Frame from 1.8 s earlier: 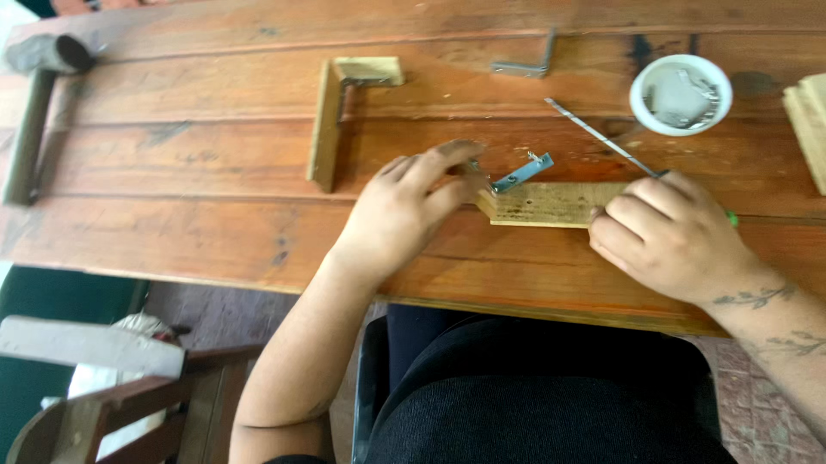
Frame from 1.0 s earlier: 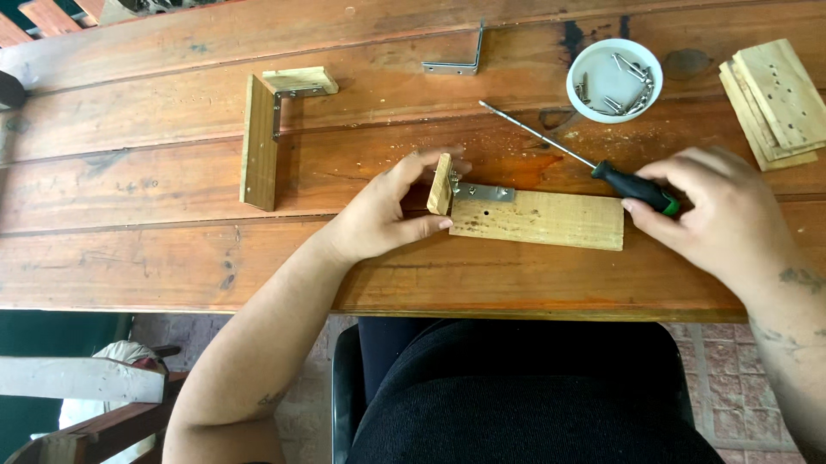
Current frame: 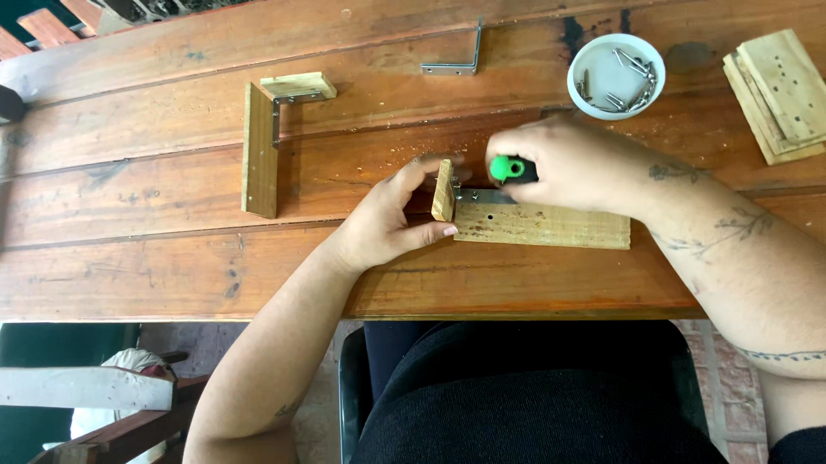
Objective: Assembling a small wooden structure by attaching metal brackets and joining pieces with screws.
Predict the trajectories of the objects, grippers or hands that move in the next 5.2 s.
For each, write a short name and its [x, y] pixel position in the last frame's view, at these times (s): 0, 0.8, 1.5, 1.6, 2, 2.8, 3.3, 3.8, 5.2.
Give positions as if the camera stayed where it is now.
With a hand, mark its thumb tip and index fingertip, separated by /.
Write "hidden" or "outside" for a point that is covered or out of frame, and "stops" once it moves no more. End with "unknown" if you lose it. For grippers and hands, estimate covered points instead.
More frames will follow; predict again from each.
green and black screwdriver: [519, 170] [737, 69] [531, 101] [530, 100] [487, 105] [479, 98] [500, 105] [528, 147] [587, 188]
long wooden plank: [542, 224] [542, 224] [542, 224] [542, 224] [542, 224] [503, 160] [501, 195] [516, 230] hidden
short wooden block: [444, 191] [445, 190] [451, 188] [450, 188] [451, 187] [448, 192] [447, 195] [461, 229] [474, 264]
metal L-bracket: [480, 196] [484, 194] [486, 195] [486, 195] [486, 195] [488, 194] [483, 211] [496, 231] hidden
left hand: [454, 231]/[456, 160] [456, 231]/[457, 166] [458, 228]/[457, 160] [459, 228]/[458, 162] [459, 228]/[456, 160] [471, 231]/[461, 188] [471, 235]/[478, 175] [483, 285]/[483, 210] [497, 280]/[463, 217]
right hand: [505, 185]/[499, 173] outside/[737, 16] outside outside [524, 13]/outside outside/[468, 6] [540, 4]/outside [590, 90]/[546, 51] [544, 204]/[542, 174]

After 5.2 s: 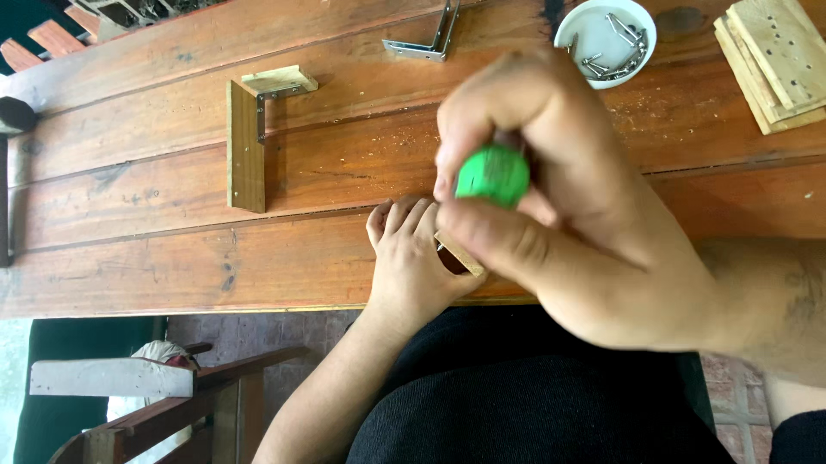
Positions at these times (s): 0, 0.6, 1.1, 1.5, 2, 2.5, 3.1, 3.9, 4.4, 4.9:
green and black screwdriver: [492, 180] [517, 120] [483, 122] [476, 127] [459, 113] [430, 119] [425, 120] [394, 146] [423, 112] [410, 172]
long wooden plank: hidden [504, 224] [523, 236] [519, 240] [525, 238] [520, 243] [511, 249] stops
short wooden block: [458, 254] [449, 250] [436, 226] [436, 226] [439, 221] stops
left hand: [482, 268]/[446, 207] [483, 271]/[453, 216] [461, 259]/[458, 212] [471, 269]/[459, 211] stops
right hand: [450, 198]/[449, 169] [500, 142]/[465, 112] [484, 70]/[449, 58] [480, 50]/[437, 88] [462, 38]/[435, 120] [426, 18]/[391, 92] [437, 10]/[397, 109] [362, 57]/[361, 56] [398, 18]/[413, 130] [394, 136]/[415, 89]

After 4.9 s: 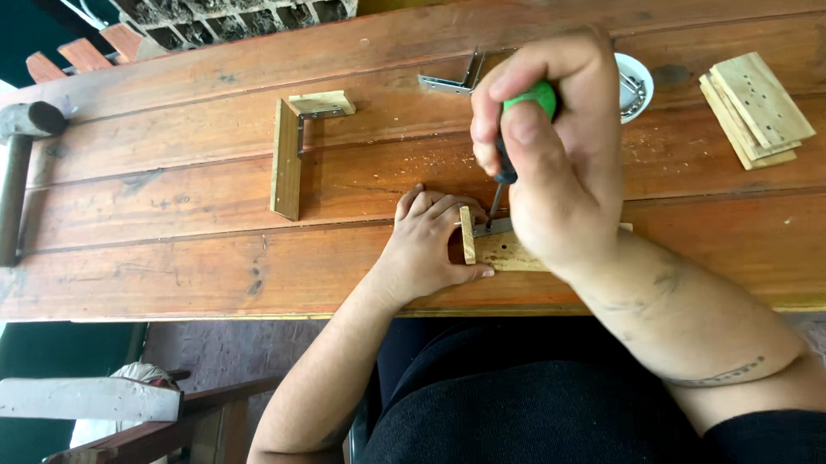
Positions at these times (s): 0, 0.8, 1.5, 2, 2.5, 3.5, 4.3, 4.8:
green and black screwdriver: [510, 152] [501, 125] [492, 114] [504, 120] [527, 124] [640, 78] [547, 190] [547, 190]
metal L-bracket: [493, 227] [498, 224] [495, 224] [496, 225] [496, 225] [495, 226] [473, 225] [475, 227]
right hand: [518, 115]/[512, 92] [535, 19]/[442, 85] outside/[432, 84] [545, 15]/[453, 78] [581, 40]/[483, 59] [719, 25]/outside [485, 229]/[493, 219] [491, 224]/[478, 221]

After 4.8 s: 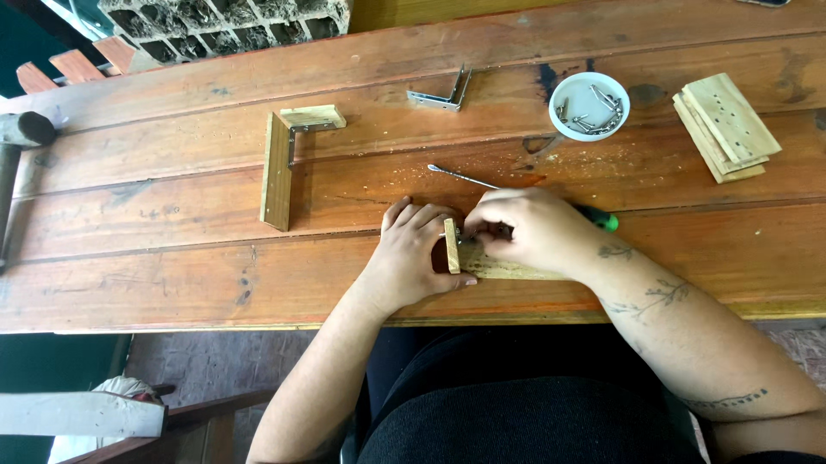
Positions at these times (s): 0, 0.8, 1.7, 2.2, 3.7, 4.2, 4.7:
green and black screwdriver: [529, 196] [529, 196] [529, 196] [529, 196] [574, 161] [522, 139] [540, 109]
long wooden plank: [527, 267] [527, 267] [621, 271] outside [748, 85] stops
short wooden block: [452, 246] [447, 244] [436, 233] [433, 229] [447, 234] [458, 244] [453, 241]
metal L-bracket: [466, 237] [479, 234] [477, 228] [471, 230] [473, 215] stops
left hand: [474, 290]/[456, 228] [470, 285]/[464, 231] [462, 269]/[456, 222] [456, 264]/[449, 221] [474, 264]/[435, 210] [484, 268]/[453, 216] [466, 265]/[442, 219]
right hand: [481, 235]/[468, 232] [574, 121]/[595, 80] [626, 305]/[618, 243] outside [610, 175]/[616, 137] [534, 34]/[542, 18] [568, 46]/[526, 65]

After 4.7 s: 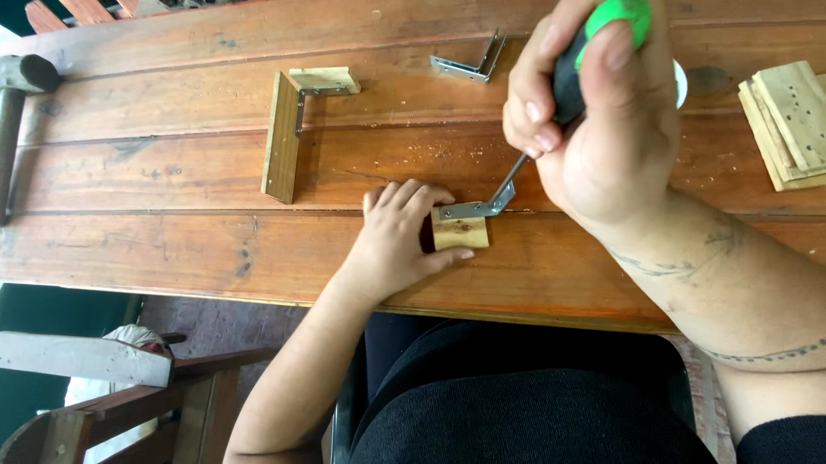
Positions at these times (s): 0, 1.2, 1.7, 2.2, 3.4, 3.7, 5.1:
green and black screwdriver: [565, 103] [532, 124] [519, 106] [510, 97] [504, 92] [506, 89] [512, 77]
right hand: [606, 38]/[554, 51] [533, 66]/[536, 65] outside/[505, 70] outside/[489, 10] outside/[480, 21] [523, 6]/[521, 4] outside/[474, 7]

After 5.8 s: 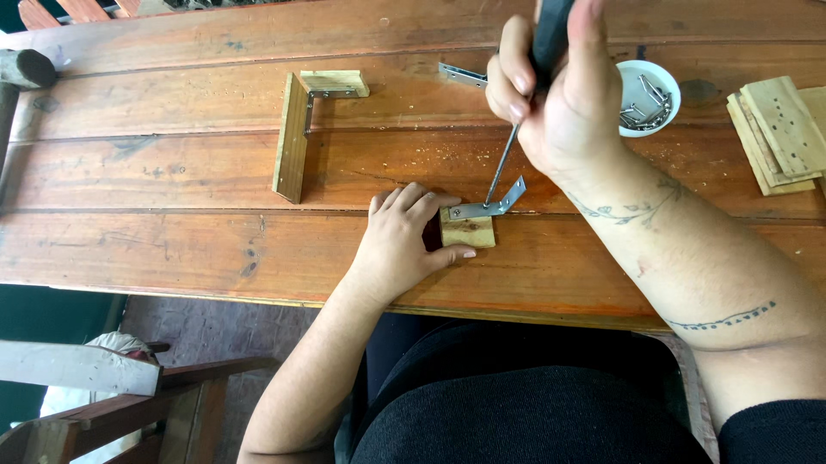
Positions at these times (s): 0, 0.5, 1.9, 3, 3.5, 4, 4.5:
green and black screwdriver: [539, 80] [528, 82] [542, 87] [533, 90] [586, 61] [556, 147] [537, 141]
right hand: [590, 1]/[544, 58] outside/[517, 56] [610, 0]/[522, 26] [570, 21]/[532, 10] [501, 101]/[508, 89] [491, 206]/[474, 171] [484, 211]/[477, 190]

